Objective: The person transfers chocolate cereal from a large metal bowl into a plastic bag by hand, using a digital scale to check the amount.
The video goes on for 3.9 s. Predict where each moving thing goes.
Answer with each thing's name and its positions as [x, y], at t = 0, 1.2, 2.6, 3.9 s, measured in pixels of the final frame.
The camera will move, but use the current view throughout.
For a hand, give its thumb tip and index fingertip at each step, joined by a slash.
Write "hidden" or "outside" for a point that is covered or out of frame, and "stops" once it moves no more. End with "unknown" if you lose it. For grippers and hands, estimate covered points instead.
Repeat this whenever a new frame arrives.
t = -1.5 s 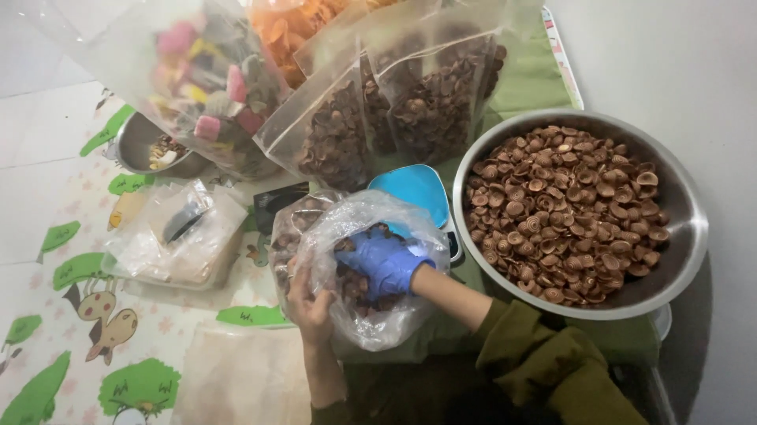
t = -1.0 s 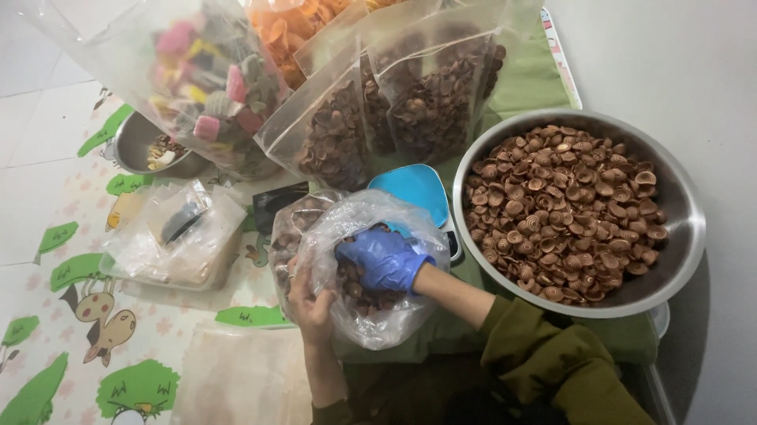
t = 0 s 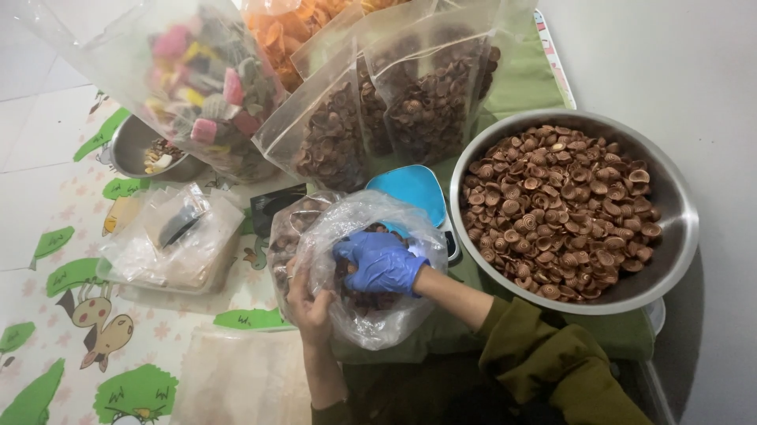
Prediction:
handful of chocolate cereal: [349, 264] [568, 185] hidden hidden
right hand: [345, 279]/[346, 266] [542, 191]/[542, 162] [361, 316]/[341, 257] [363, 293]/[334, 256]

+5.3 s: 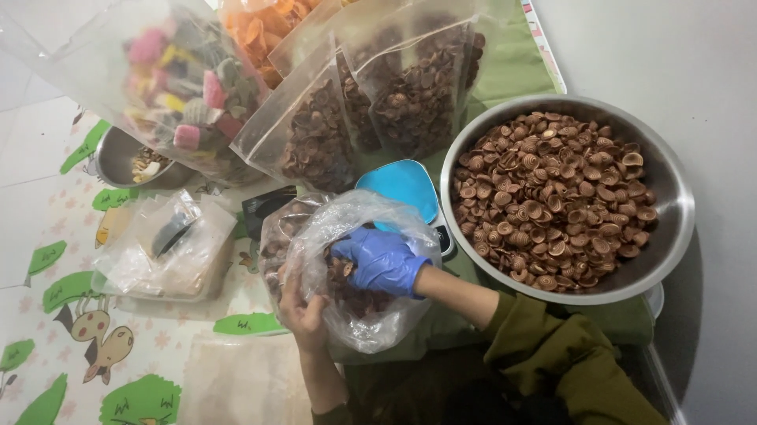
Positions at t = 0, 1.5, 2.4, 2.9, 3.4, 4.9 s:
handful of chocolate cereal: [344, 267] [474, 197] hidden hidden hidden hidden
right hand: [344, 274]/[339, 261] [453, 200]/[448, 180] [527, 188]/[509, 151] [539, 186]/[533, 136] [420, 274]/[406, 251] [386, 310]/[353, 244]

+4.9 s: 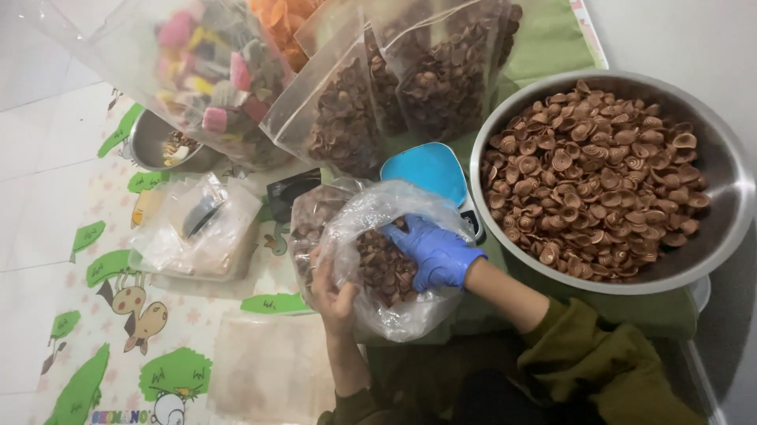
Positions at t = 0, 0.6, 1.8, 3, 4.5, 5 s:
handful of chocolate cereal: hidden hidden [375, 240] [435, 229] hidden hidden
right hand: [413, 291]/[381, 225] [384, 295]/[352, 237] [384, 261]/[377, 238] [418, 250]/[406, 224] [593, 200]/[593, 162] [385, 289]/[365, 248]

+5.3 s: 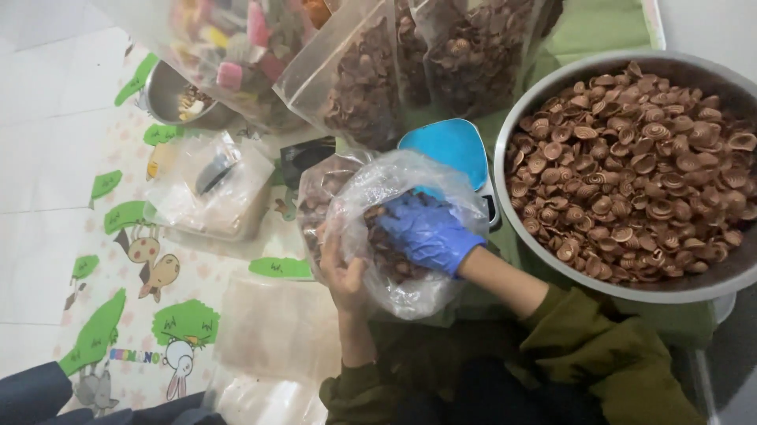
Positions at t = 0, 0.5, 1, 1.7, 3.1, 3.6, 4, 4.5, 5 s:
handful of chocolate cereal: hidden hidden hidden hidden [387, 207] [399, 219] [564, 158] [623, 171] hidden
right hand: [384, 243]/[382, 221] [364, 232]/[369, 231] [405, 265]/[387, 209] [397, 260]/[375, 217] [385, 229]/[388, 220] [389, 250]/[376, 216] [520, 192]/[526, 147] [605, 178]/[589, 150] [457, 248]/[445, 232]

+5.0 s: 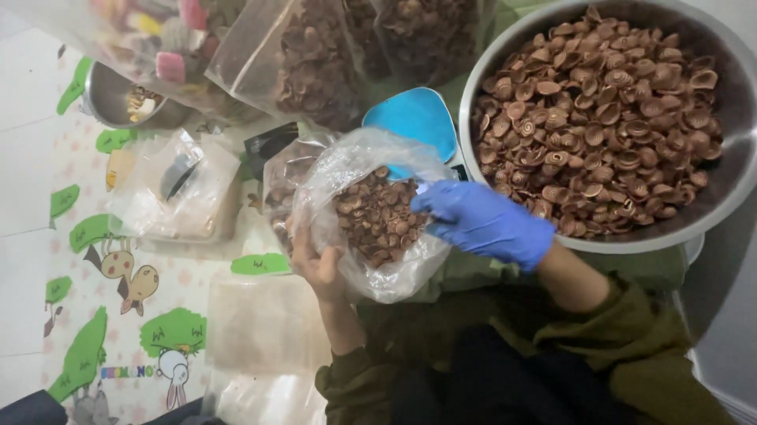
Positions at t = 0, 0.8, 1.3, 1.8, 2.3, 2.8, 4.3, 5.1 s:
right hand: [427, 226]/[414, 211] [392, 257]/[363, 197] [396, 255]/[355, 208] [387, 228]/[363, 193] [388, 251]/[346, 201] [390, 229]/[347, 199] [358, 226]/[364, 219] [368, 235]/[366, 226]

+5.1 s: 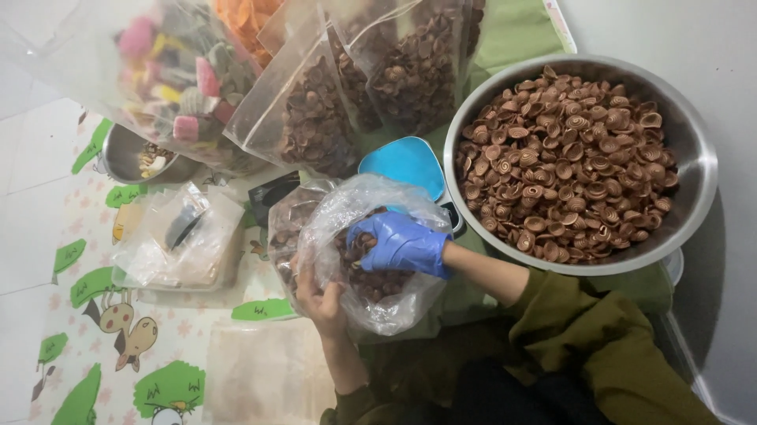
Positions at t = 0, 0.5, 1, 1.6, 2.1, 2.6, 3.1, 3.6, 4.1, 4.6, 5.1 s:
handful of chocolate cereal: [363, 244] [458, 195] hidden hidden hidden hidden hidden hidden hidden hidden hidden
left hand: [343, 287]/[309, 242] [344, 289]/[310, 242] [334, 287]/[310, 248] [335, 289]/[310, 246] [338, 284]/[310, 245] [339, 288]/[310, 247] [337, 288]/[309, 247] [349, 299]/[307, 243] [347, 298]/[305, 242] [349, 309]/[306, 249] [347, 302]/[307, 245]
right hand: [363, 267]/[362, 259] [457, 211]/[441, 183] [510, 211]/[497, 149] [500, 217]/[482, 173] [542, 161]/[543, 114] [549, 162]/[552, 113] [444, 238]/[423, 226] [345, 276]/[348, 262] [364, 288]/[356, 264] [375, 305]/[338, 275] [370, 275]/[352, 257]

